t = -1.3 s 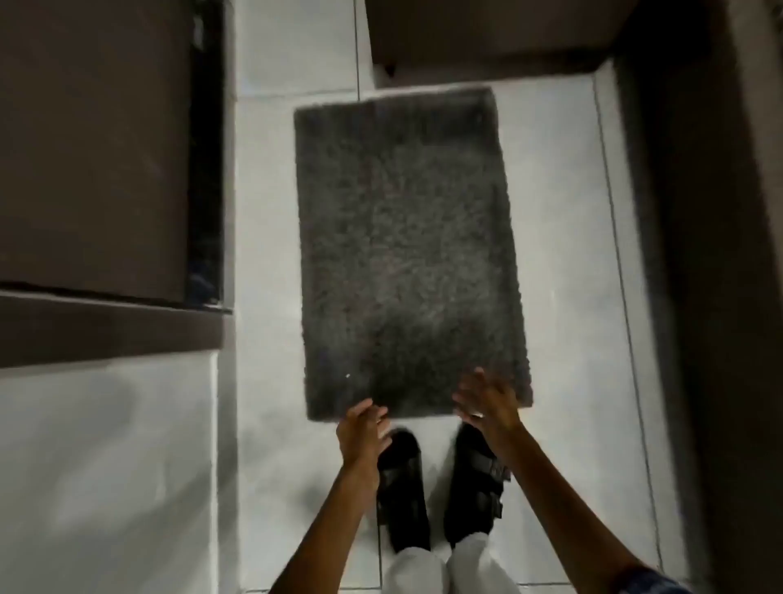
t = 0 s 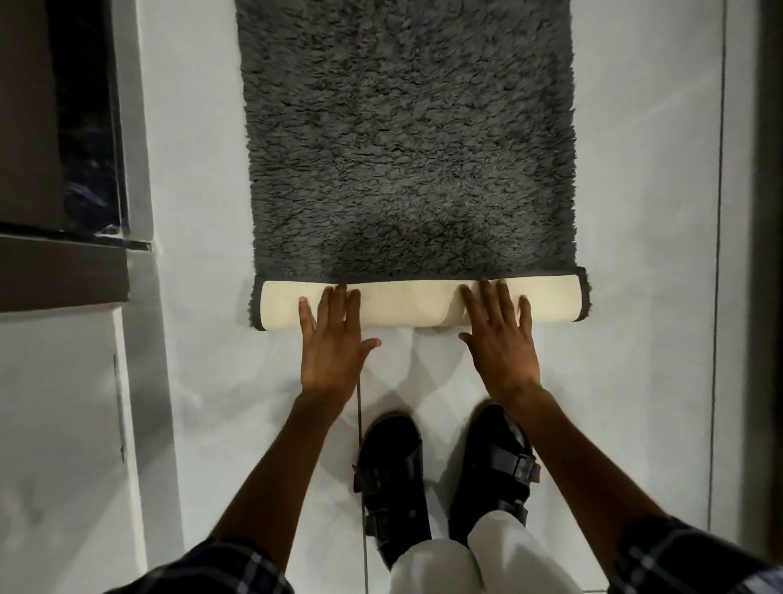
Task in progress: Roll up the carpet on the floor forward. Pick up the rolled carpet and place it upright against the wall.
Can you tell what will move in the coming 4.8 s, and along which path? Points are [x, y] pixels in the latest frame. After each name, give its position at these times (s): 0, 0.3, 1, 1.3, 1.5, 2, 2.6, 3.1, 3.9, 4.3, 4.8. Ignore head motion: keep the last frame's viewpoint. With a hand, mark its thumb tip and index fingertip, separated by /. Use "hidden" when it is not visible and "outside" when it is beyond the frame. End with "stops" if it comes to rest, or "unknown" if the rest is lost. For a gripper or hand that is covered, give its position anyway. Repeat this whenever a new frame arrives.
gray shaggy carpet with cream backing: [414, 165] [414, 156] [419, 100] [413, 63] [413, 46] [410, 22] outside outside outside outside outside
left hand: [374, 336]/[348, 294] [363, 296]/[354, 282] [410, 245]/[376, 201] [408, 191]/[373, 149] [415, 180]/[388, 140] [411, 124]/[385, 83] [415, 68]/[391, 10] outside outside outside unknown
right hand: [465, 331]/[473, 286] [471, 298]/[474, 266] [431, 226]/[464, 184] [437, 244]/[470, 191] [435, 170]/[466, 130] [444, 149]/[472, 100] outside [427, 13]/outside outside outside outside

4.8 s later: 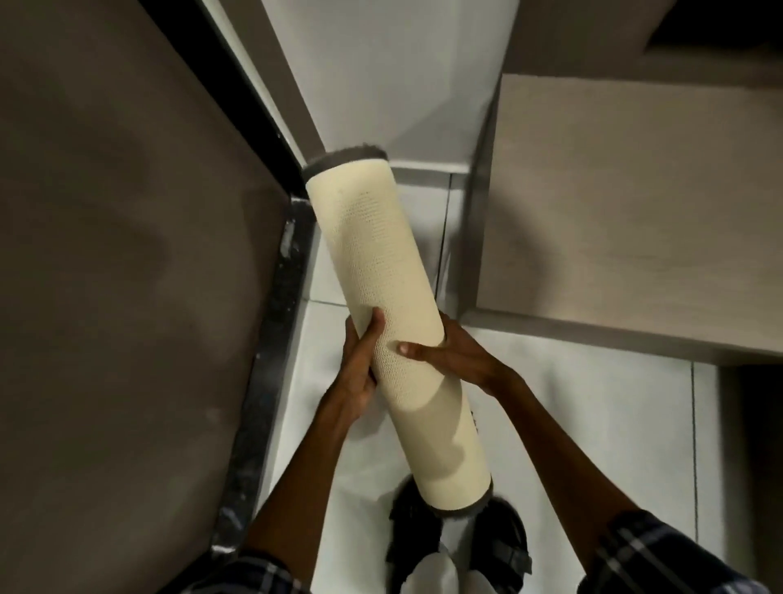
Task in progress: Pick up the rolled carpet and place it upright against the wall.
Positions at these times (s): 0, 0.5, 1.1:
gray shaggy carpet with cream backing: [399, 328] [406, 157] [443, 134]
left hand: [392, 313]/[377, 305] [407, 156]/[383, 142] [422, 116]/[421, 105]
right hand: [393, 349]/[404, 311] [384, 221]/[427, 168] [409, 190]/[447, 162]

